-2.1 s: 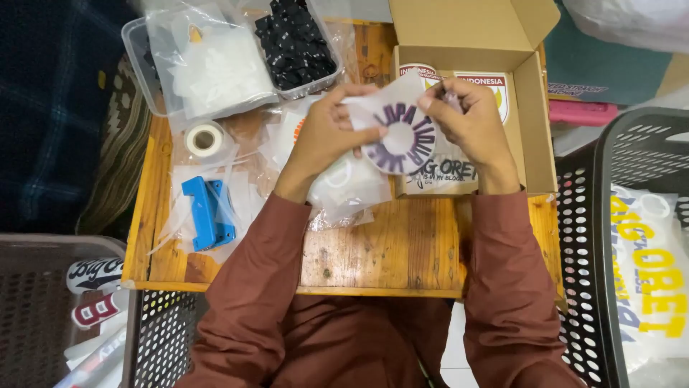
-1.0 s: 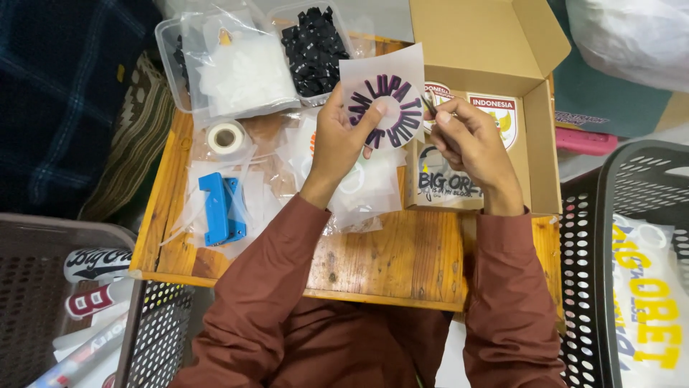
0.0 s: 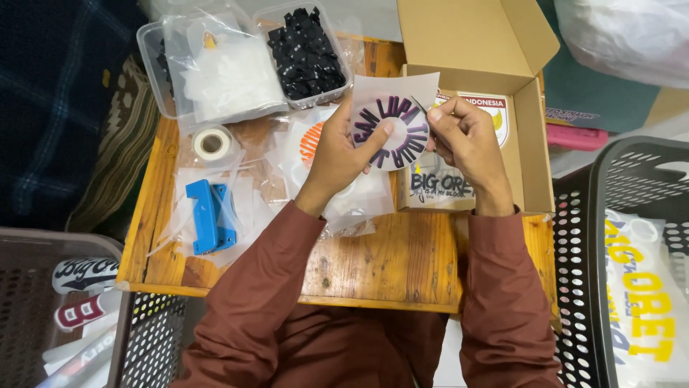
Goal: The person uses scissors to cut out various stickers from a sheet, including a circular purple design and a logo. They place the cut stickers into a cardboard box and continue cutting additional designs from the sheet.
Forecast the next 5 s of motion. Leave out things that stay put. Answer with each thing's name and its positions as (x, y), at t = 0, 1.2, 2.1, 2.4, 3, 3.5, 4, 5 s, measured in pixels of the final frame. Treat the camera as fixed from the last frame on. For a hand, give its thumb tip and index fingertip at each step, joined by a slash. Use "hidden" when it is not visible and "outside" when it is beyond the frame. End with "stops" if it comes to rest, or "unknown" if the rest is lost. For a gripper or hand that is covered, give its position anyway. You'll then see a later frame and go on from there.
round purple lettered sticker: (391, 130) (395, 136) (395, 138) (394, 138) (392, 136) (375, 116) (378, 121) (388, 131)
left hand: (391, 123)/(387, 104) (392, 127)/(391, 104) (393, 127)/(394, 103) (395, 128)/(395, 103) (392, 123)/(390, 99) (373, 111)/(366, 89) (377, 114)/(371, 87) (388, 124)/(384, 100)
right hand: (434, 111)/(431, 120) (434, 112)/(428, 134) (439, 114)/(433, 134) (438, 113)/(432, 132) (438, 112)/(432, 129) (437, 116)/(416, 118) (438, 115)/(420, 121) (436, 109)/(420, 126)

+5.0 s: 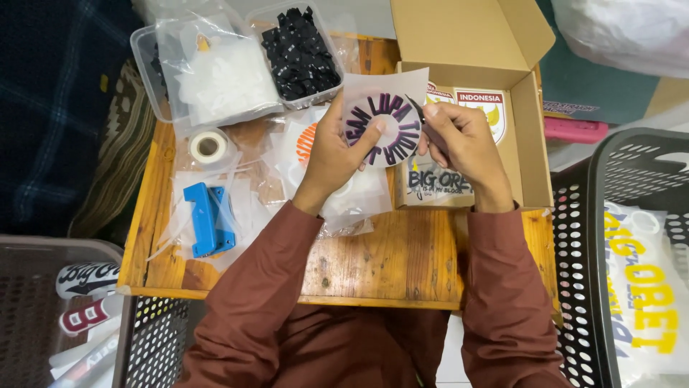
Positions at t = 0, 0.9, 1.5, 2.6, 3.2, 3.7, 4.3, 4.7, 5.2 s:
round purple lettered sticker: (382, 128) (382, 127) (380, 128) (382, 132) (386, 137) (386, 140) (387, 144) (387, 146) (388, 152)
small thread snip scissors: (421, 113) (418, 112) (414, 112) (417, 115) (418, 117) (418, 119) (417, 122) (416, 123) (415, 128)
left hand: (381, 121)/(376, 98) (381, 121)/(376, 95) (378, 118)/(372, 88) (383, 122)/(382, 95) (388, 128)/(387, 101) (388, 132)/(388, 100) (391, 137)/(389, 101) (390, 138)/(390, 104) (392, 149)/(396, 113)
right hand: (430, 105)/(415, 122) (423, 108)/(418, 138) (417, 109)/(421, 144) (419, 111)/(426, 147) (421, 114)/(435, 152) (421, 116)/(436, 154) (421, 122)/(436, 156) (421, 122)/(437, 157) (422, 124)/(412, 135)

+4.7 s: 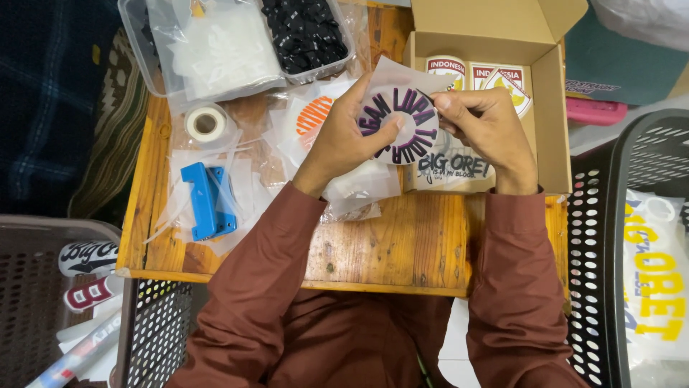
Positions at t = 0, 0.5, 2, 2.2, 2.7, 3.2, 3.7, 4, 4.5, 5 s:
round purple lettered sticker: (399, 125) (400, 132) (400, 141) (400, 141) (399, 145) (398, 147) (398, 149) (401, 125) (399, 108) (397, 112)
small thread snip scissors: (432, 100) (430, 106) (427, 113) (426, 113) (425, 115) (424, 120) (422, 123) (434, 103) (435, 84) (433, 86)
left hand: (403, 116)/(404, 78) (405, 129)/(411, 88) (405, 140)/(412, 108) (402, 144)/(410, 111) (405, 145)/(416, 108) (404, 148)/(416, 115) (404, 153)/(417, 117) (403, 128)/(401, 80) (403, 97)/(402, 94) (400, 98)/(400, 106)
right hand: (437, 99)/(453, 137) (438, 101)/(425, 114) (434, 109)/(418, 107) (434, 109)/(417, 107) (431, 113)/(414, 112) (427, 119)/(415, 130) (424, 123)/(439, 153) (438, 104)/(429, 121) (445, 85)/(430, 100) (440, 84)/(435, 116)

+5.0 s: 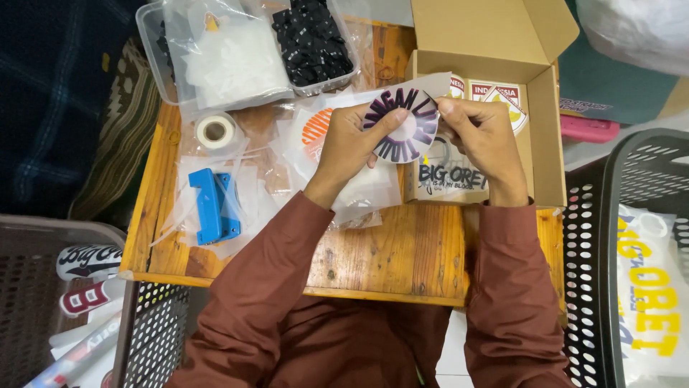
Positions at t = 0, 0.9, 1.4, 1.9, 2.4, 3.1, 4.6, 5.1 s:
round purple lettered sticker: (401, 125) (399, 130) (398, 133) (398, 135) (397, 137) (398, 143) (402, 160) (402, 163)
small thread snip scissors: (435, 101) (432, 104) (431, 108) (431, 110) (430, 111) (429, 115) (432, 129) (431, 132)
left hand: (404, 112)/(404, 120) (404, 115)/(403, 128) (403, 111)/(401, 127) (405, 112)/(403, 127) (405, 117)/(403, 128) (407, 124)/(402, 137) (415, 145)/(414, 149) (418, 149)/(415, 154)
right hand: (442, 100)/(436, 130) (439, 104)/(437, 134) (437, 105)/(437, 136) (437, 106)/(439, 138) (435, 109)/(432, 135) (436, 115)/(427, 132) (435, 127)/(422, 135) (432, 126)/(420, 138)

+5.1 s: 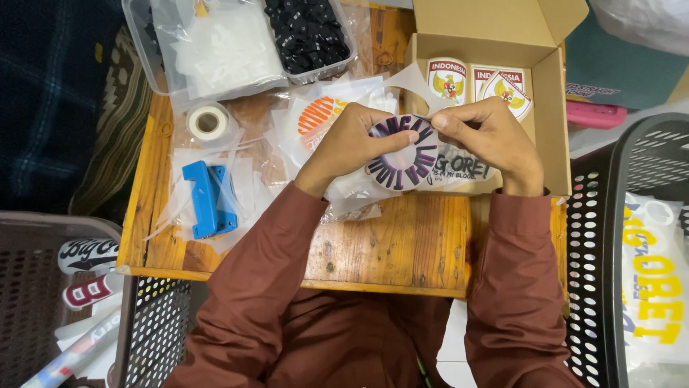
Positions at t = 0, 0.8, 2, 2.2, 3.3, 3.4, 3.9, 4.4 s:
round purple lettered sticker: (401, 152) (399, 159) (397, 164) (397, 165) (397, 169) (397, 169) (387, 154) (336, 71)
small thread snip scissors: (431, 120) (428, 126) (423, 131) (424, 132) (421, 136) (421, 136) (460, 96) (466, 96)
left hand: (417, 138)/(415, 143) (417, 143)/(415, 149) (415, 152)/(413, 156) (415, 152)/(411, 156) (412, 157)/(409, 161) (412, 157)/(409, 162) (404, 141)/(398, 148) (321, 52)/(323, 57)
right hand: (432, 113)/(419, 126) (432, 128)/(417, 129) (423, 133)/(410, 130) (426, 133)/(414, 131) (423, 136)/(409, 133) (423, 137)/(411, 133) (463, 99)/(447, 102) (435, 106)/(456, 102)

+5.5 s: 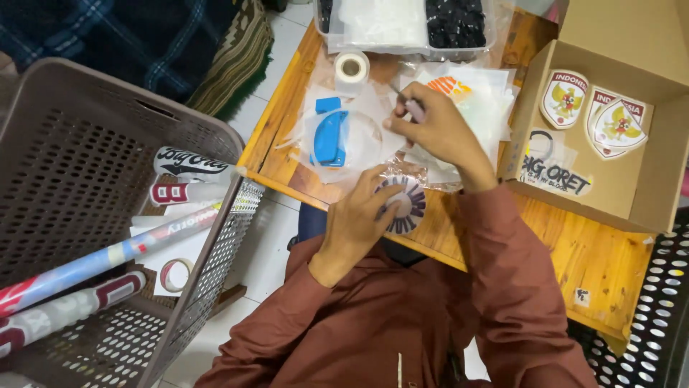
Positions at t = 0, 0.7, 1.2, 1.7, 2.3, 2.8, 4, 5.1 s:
small thread snip scissors: (409, 105) (420, 161) (402, 210) (407, 207) (401, 200) (405, 197) (411, 141) (357, 134)
blue hole punch: (328, 133) (328, 133) (328, 133) (328, 133) (320, 138) (311, 137) (318, 137) (295, 122)
translucent film offcut: (366, 116) (365, 133) (355, 141) (354, 156) (354, 156) (354, 156) hidden hidden
left hand: (400, 200)/(404, 186) (378, 161)/(373, 121) (360, 163)/(356, 143) (360, 162)/(342, 103) (320, 182)/(331, 101) (314, 184)/(326, 97) (316, 155)/(311, 141) (298, 170)/(287, 143)
right hand: (387, 122)/(396, 111) (401, 175)/(408, 159) (391, 227)/(395, 180) (395, 227)/(404, 178) (389, 216)/(397, 177) (393, 214)/(401, 185) (390, 148)/(386, 137) (364, 143)/(349, 128)

